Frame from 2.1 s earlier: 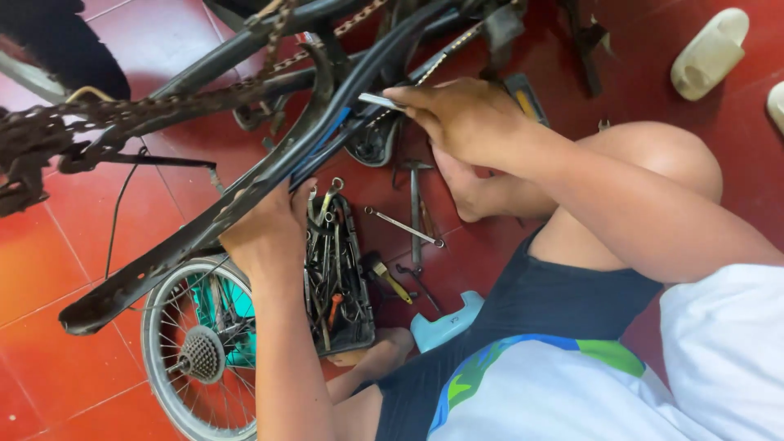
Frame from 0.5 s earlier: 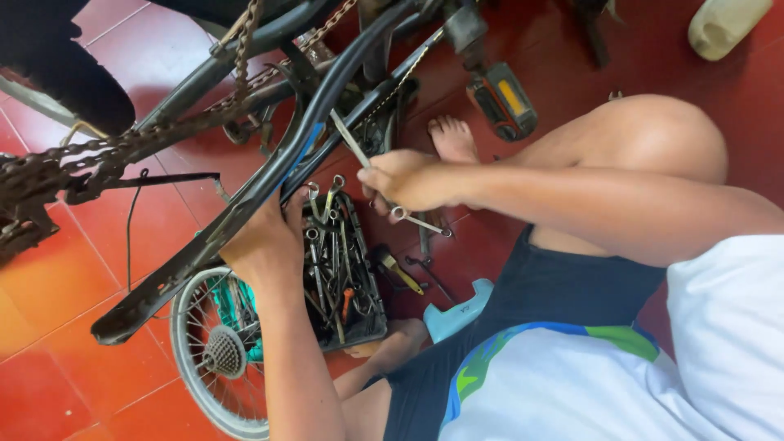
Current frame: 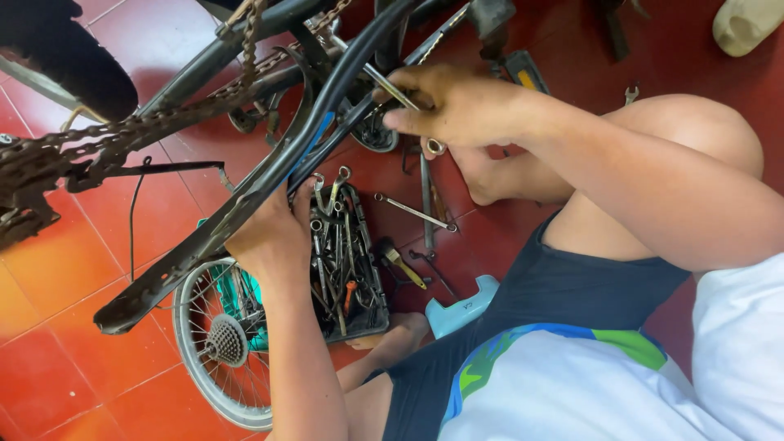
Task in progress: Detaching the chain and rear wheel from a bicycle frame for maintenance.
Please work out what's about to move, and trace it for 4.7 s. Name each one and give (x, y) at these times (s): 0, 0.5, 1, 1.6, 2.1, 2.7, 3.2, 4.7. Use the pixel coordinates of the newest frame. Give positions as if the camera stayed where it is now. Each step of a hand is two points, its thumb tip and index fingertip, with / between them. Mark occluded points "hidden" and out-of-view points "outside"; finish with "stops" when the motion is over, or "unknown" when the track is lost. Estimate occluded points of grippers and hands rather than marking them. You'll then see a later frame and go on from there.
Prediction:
silver ring wrench: (390, 89) (392, 94) (387, 92) (389, 102) (369, 139) (383, 151) (384, 138) (399, 216)
left hand: (305, 178)/(278, 173) (301, 179)/(279, 173) (301, 176)/(278, 180) (310, 178)/(281, 188) (313, 176)/(283, 195) (323, 175)/(282, 192) (320, 185)/(281, 187) (308, 178)/(278, 195)
right hand: (395, 130)/(382, 98) (413, 95)/(400, 91) (404, 89)/(414, 110) (408, 105)/(418, 118) (375, 143)/(372, 175) (400, 144)/(392, 144) (382, 165)/(394, 153) (394, 183)/(386, 162)

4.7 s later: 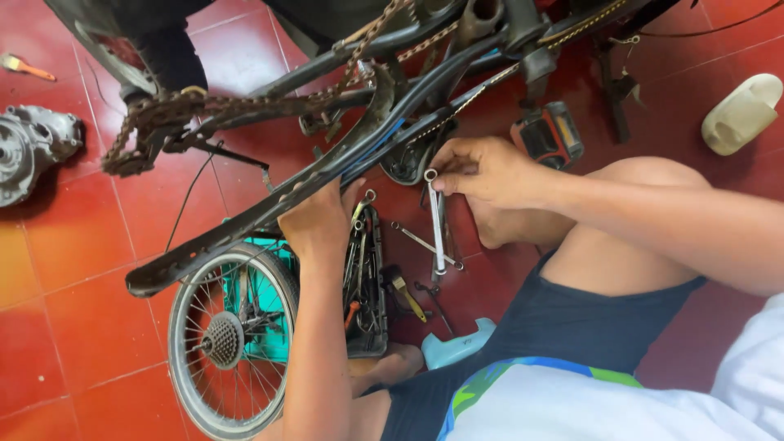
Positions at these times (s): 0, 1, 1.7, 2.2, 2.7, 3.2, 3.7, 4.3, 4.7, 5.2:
silver ring wrench: (436, 222) (406, 195) (435, 166) (442, 139) (432, 124) (437, 121) (414, 161) (410, 167) (418, 192) (391, 194)
left hand: (362, 175)/(333, 185) (389, 202)/(368, 169) (384, 189)/(365, 175) (362, 177)/(347, 160) (362, 178)/(349, 160) (365, 175)/(353, 164) (368, 178)/(358, 168) (368, 178)/(356, 165) (369, 178)/(359, 168) (361, 179)/(351, 173)
right hand: (438, 191)/(432, 172) (407, 199)/(400, 190) (479, 182)/(477, 183) (480, 171)/(461, 136) (473, 148)/(452, 123) (482, 143)/(454, 113) (429, 201)/(433, 158) (422, 205)/(419, 158) (425, 207)/(431, 185) (448, 188)/(456, 166)

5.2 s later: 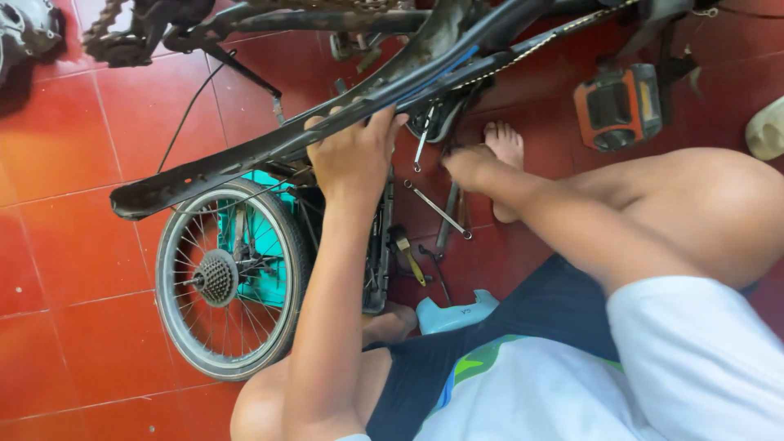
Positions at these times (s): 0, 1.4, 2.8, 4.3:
left hand: (401, 111)/(390, 101) (268, 236)/(261, 218) (235, 213)/(234, 212) (250, 190)/(247, 185)
right hand: (472, 147)/(485, 125) (419, 213)/(420, 199) (477, 108)/(473, 103) (474, 112)/(474, 102)

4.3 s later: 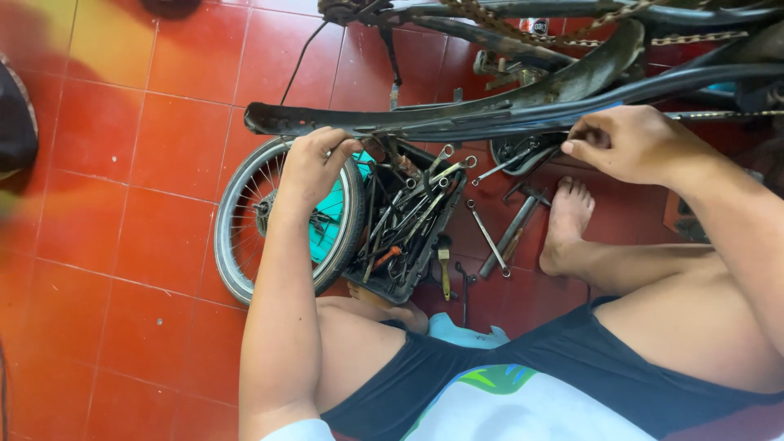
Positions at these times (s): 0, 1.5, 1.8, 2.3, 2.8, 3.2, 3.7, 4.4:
left hand: (356, 150)/(354, 146) (356, 151)/(364, 115) (373, 169)/(368, 111) (357, 145)/(363, 133) (364, 135)/(370, 128) (363, 139)/(363, 128) stops
right hand: (572, 151)/(574, 143) (589, 82)/(600, 77) (588, 89)/(600, 82) (564, 127)/(572, 103) (476, 168)/(487, 97) (468, 140)/(497, 101) (473, 145)/(505, 111) (462, 161)/(481, 95)

